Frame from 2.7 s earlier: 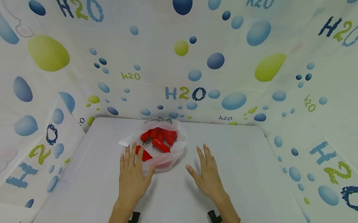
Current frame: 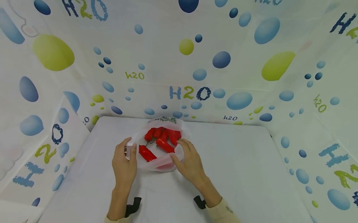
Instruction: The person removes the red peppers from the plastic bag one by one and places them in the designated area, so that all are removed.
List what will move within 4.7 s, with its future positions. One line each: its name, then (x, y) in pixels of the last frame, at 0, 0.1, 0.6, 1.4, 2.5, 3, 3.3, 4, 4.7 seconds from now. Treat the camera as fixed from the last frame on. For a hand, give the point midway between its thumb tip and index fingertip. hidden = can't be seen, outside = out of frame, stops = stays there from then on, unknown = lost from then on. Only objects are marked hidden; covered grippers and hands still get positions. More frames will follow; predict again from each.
red pepper: (165, 145) (165, 145) (165, 145) (164, 145) (163, 146) (166, 144) (166, 144) (167, 143) (172, 143)

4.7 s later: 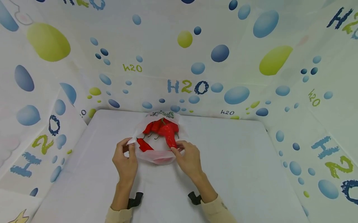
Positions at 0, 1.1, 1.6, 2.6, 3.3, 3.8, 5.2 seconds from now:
red pepper: (170, 136) (192, 132) (199, 134) (203, 140) stops
right hand: (169, 146) (189, 141) (195, 141) (200, 145) (204, 140) (201, 134) (171, 136)

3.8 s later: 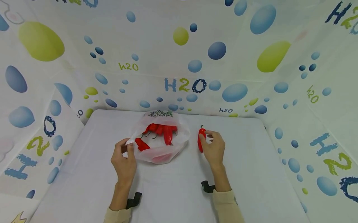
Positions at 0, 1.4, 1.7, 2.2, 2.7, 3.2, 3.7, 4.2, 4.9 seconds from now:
right hand: (199, 133) (169, 135) (167, 137) (166, 139) (165, 139) (166, 139) (166, 140) (166, 138) (169, 135)

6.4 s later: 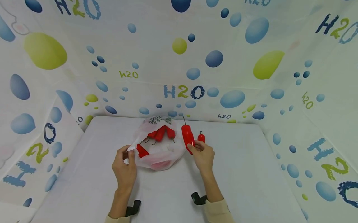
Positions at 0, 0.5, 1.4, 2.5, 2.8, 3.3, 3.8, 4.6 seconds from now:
red pepper: (188, 137) (200, 139) (208, 143) stops
right hand: (187, 142) (198, 143) (205, 147) (207, 150) (206, 150) (208, 148) (203, 140) (167, 143)

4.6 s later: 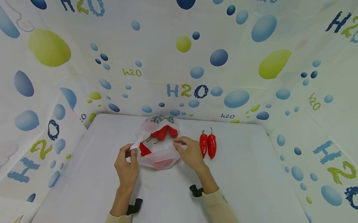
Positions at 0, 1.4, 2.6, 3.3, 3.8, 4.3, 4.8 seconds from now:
red pepper: (163, 164) (167, 160) (170, 153) (169, 148) (174, 141) (182, 136) (191, 135)
right hand: (169, 142) (164, 159) (169, 154) (168, 149) (171, 144) (179, 141) (188, 140)

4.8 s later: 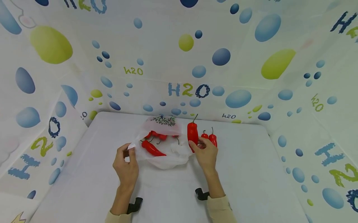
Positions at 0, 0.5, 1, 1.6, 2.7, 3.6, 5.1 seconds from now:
red pepper: (192, 134) (202, 135) (213, 135) (218, 138) (221, 143) stops
right hand: (189, 139) (198, 139) (208, 139) (214, 141) (217, 147) (218, 147) (193, 137)

